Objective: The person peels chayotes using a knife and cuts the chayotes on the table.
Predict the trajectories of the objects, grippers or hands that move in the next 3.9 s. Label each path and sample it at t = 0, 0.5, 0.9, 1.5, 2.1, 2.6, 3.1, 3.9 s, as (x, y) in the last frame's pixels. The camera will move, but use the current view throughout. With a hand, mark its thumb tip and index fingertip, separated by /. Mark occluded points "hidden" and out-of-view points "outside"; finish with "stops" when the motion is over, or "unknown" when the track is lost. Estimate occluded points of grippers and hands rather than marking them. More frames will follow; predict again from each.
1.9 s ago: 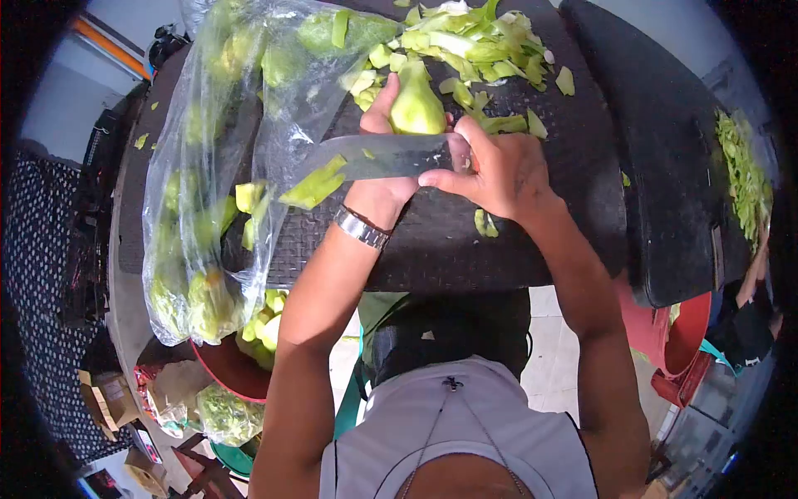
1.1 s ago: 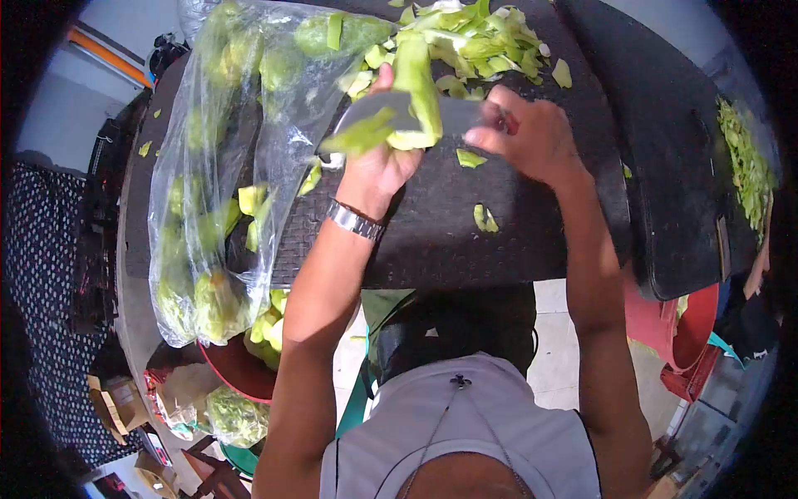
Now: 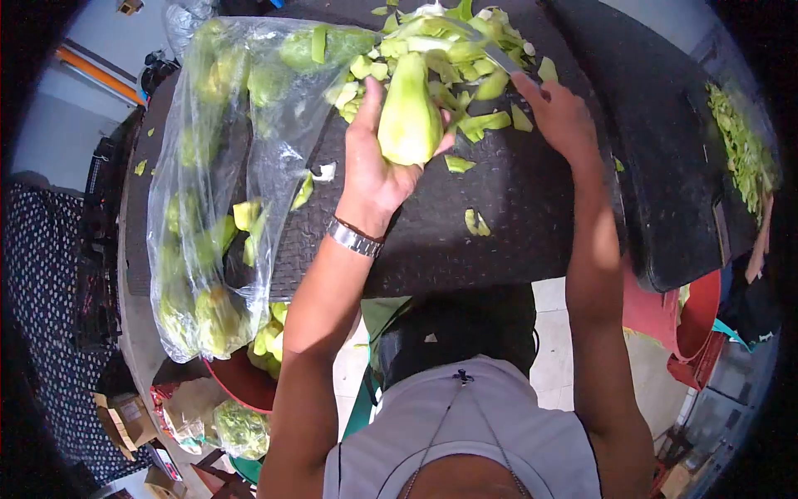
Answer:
large knife with red handle: (496, 55) (393, 162) (397, 160) (407, 140) (445, 93) (412, 103) (438, 81) (437, 109)
peeled pale green chayote: (409, 115) (390, 109) (395, 110) (393, 107) (397, 121) (395, 124) (406, 126) (421, 136)
left hand: (372, 82)/(421, 81) (361, 92)/(402, 92) (366, 95)/(413, 95) (363, 91)/(393, 85) (361, 90)/(397, 82) (356, 89)/(393, 86) (381, 93)/(415, 92) (397, 99)/(425, 89)
right hand: (514, 82)/(539, 98) (415, 185)/(436, 140) (417, 187)/(437, 137) (431, 168)/(460, 138) (466, 123)/(495, 111) (444, 130)/(473, 118) (466, 118)/(501, 107) (462, 132)/(489, 112)

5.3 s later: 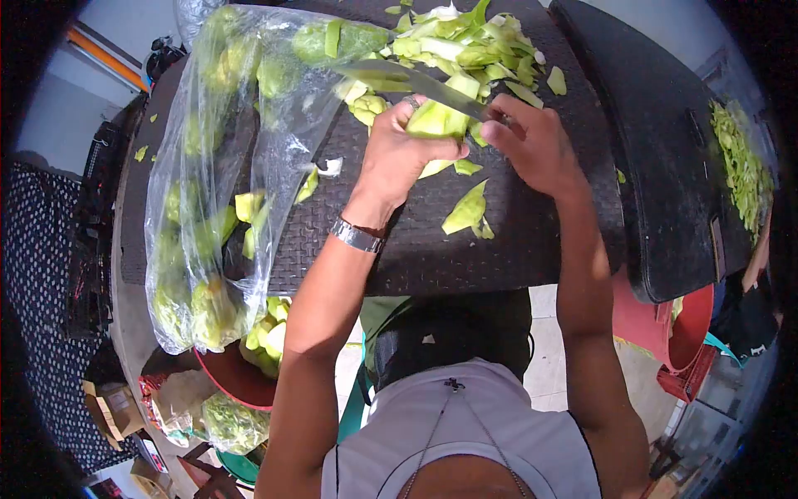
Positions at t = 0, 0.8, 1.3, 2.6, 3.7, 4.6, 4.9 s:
large knife with red handle: (443, 92) (415, 137) (417, 142) (409, 141) (473, 75) (435, 90) (416, 101)
peeled pale green chayote: (440, 122) (413, 98) (419, 100) (416, 105) (430, 120) (407, 124) (396, 115)
left hand: (463, 148)/(453, 114) (387, 78)/(421, 81) (388, 79)/(428, 83) (394, 90)/(431, 91) (402, 87)/(445, 90) (388, 86)/(414, 87) (363, 85)/(388, 74)
right hand: (474, 129)/(492, 125) (435, 164)/(468, 145) (441, 166)/(472, 143) (423, 172)/(465, 152) (483, 102)/(510, 103) (456, 122)/(463, 130) (447, 136)/(440, 147)

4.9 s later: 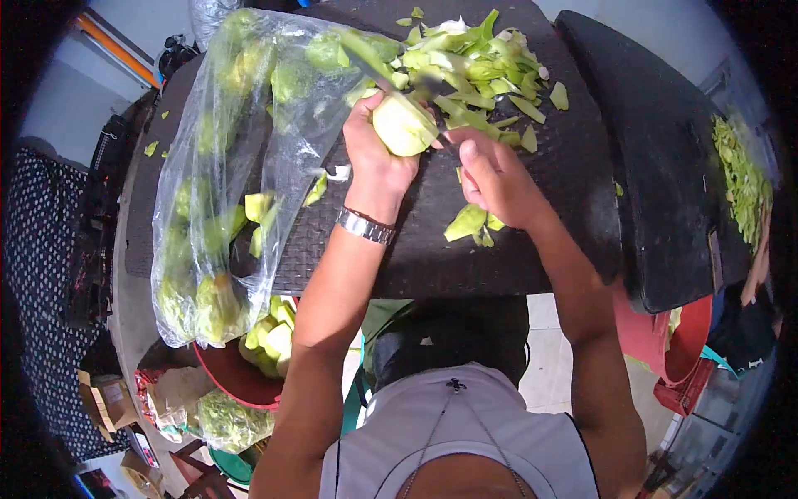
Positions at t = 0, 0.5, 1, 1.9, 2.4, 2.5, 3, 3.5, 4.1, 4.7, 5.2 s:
large knife with red handle: (424, 112) (430, 123) (428, 130) (451, 177) (443, 176) (445, 172) (467, 172) (473, 208) (494, 144) (478, 163) (473, 230)
peeled pale green chayote: (404, 125) (415, 128) (429, 142) (453, 187) (454, 182) (456, 180) (463, 179) (460, 186) (403, 177) (413, 174) (410, 181)
left hand: (374, 95)/(398, 86) (371, 97)/(401, 89) (369, 97)/(396, 93) (442, 218)/(456, 165) (455, 212)/(459, 157) (456, 212)/(460, 155) (465, 217)/(469, 154) (468, 179)/(411, 166) (393, 161)/(404, 144) (374, 141)/(422, 137) (375, 149)/(406, 138)
right hand: (452, 146)/(444, 157) (454, 143)/(438, 143) (449, 152)/(436, 131) (466, 184)/(480, 184) (471, 181)/(506, 156) (476, 178)/(506, 154) (479, 170)/(494, 170) (489, 203)/(499, 237) (498, 186)/(506, 205) (492, 202)/(481, 220) (492, 265)/(491, 266)

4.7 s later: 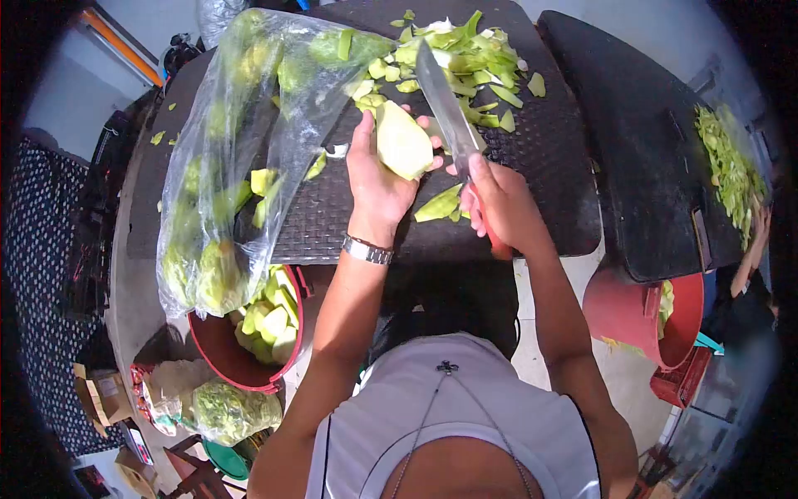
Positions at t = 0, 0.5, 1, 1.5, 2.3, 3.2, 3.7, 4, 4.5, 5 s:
large knife with red handle: (456, 131) (454, 187) (457, 185) (461, 178) (462, 136) (399, 195) (398, 192) (412, 140) (443, 146) (437, 179)
peeled pale green chayote: (401, 141) (399, 149) (413, 155) (438, 173) (400, 171) (411, 172) (418, 183) (404, 153) (400, 153) (388, 162)
left hand: (368, 114)/(408, 111) (369, 121)/(395, 113) (378, 128)/(411, 120) (406, 149)/(444, 146) (350, 144)/(398, 135) (361, 158)/(409, 151) (369, 175)/(411, 161) (439, 169)/(409, 124) (405, 174)/(415, 133) (351, 139)/(381, 130)
right hand: (469, 162)/(462, 182) (472, 217)/(472, 220) (466, 217)/(471, 214) (467, 209)/(466, 205) (462, 194)/(466, 188) (416, 234)/(439, 220) (420, 236)/(434, 218) (448, 173)/(437, 222) (478, 144)/(446, 215) (454, 201)/(442, 207)

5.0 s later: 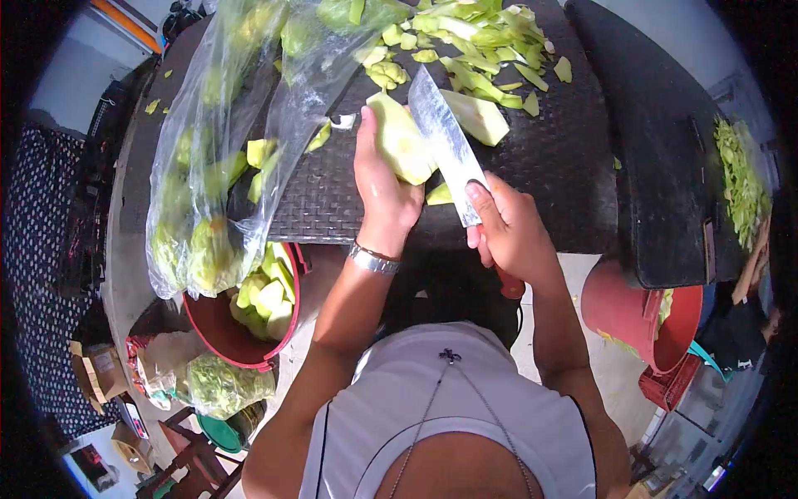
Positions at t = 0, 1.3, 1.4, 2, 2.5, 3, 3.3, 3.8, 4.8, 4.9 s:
large knife with red handle: (455, 162) (446, 142) (444, 137) (452, 136) (452, 142) (469, 142) (511, 61) (522, 57) (446, 132) (436, 136)
peeled pale green chayote: (401, 138) (426, 146) (422, 144) (430, 138) (425, 123) (411, 132) (379, 153) (262, 292) hidden hidden
peeled chayote half: (476, 117) (476, 117) (476, 117) (476, 117) (476, 117) (476, 117) (476, 117) (476, 117) (472, 151) (461, 158)
left hand: (361, 111)/(395, 102) (419, 129)/(426, 124) (422, 125)/(426, 122) (406, 112)/(433, 112) (404, 100)/(419, 101) (380, 98)/(418, 103) (354, 120)/(398, 118) (280, 303)/(256, 276) (473, 162)/(466, 123) (464, 162)/(458, 127)
right hand: (474, 189)/(459, 194) (435, 183)/(448, 187) (433, 181)/(445, 189) (443, 158)/(458, 201) (447, 136)/(465, 184) (468, 123)/(483, 178) (496, 66)/(509, 97) (524, 79)/(537, 75) (460, 175)/(506, 150) (453, 179)/(499, 150)

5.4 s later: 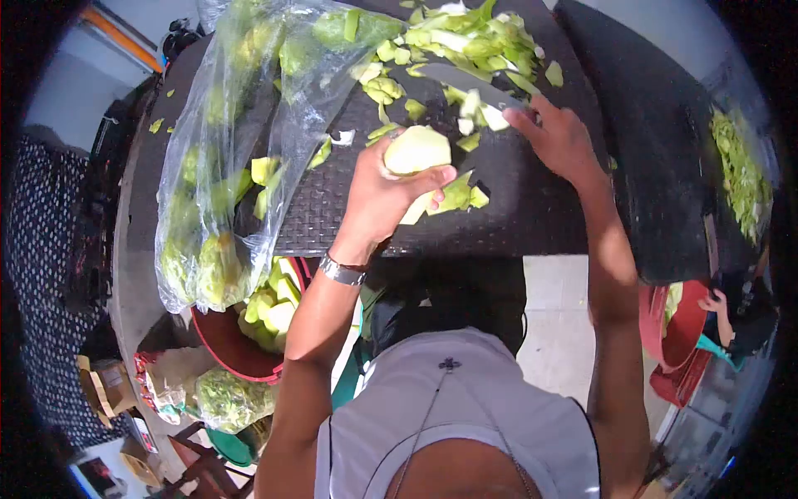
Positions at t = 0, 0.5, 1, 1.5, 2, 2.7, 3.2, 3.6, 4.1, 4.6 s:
large knife with red handle: (489, 94) (483, 86) (463, 156) (457, 187) (462, 178) (451, 179) (428, 170) (516, 112) (392, 210) (381, 194)
peeled chayote half: (418, 155) (397, 144) (396, 154) (397, 157) (427, 176) (427, 182) (398, 173) (391, 173) (381, 166) (384, 168)
left hand: (450, 171)/(438, 152) (357, 113)/(419, 106) (371, 125)/(411, 113) (357, 130)/(393, 122) (389, 148)/(437, 144) (400, 155)/(443, 154) (364, 145)/(408, 134) (345, 146)/(398, 138) (329, 151)/(386, 140) (348, 161)/(392, 145)
right hand: (502, 118)/(532, 117) (502, 110)/(515, 139) (476, 178)/(466, 186) (470, 214)/(464, 218) (471, 201)/(456, 198) (461, 202)/(449, 216) (447, 193)/(440, 206) (491, 166)/(494, 151) (413, 248)/(447, 234) (415, 225)/(438, 214)

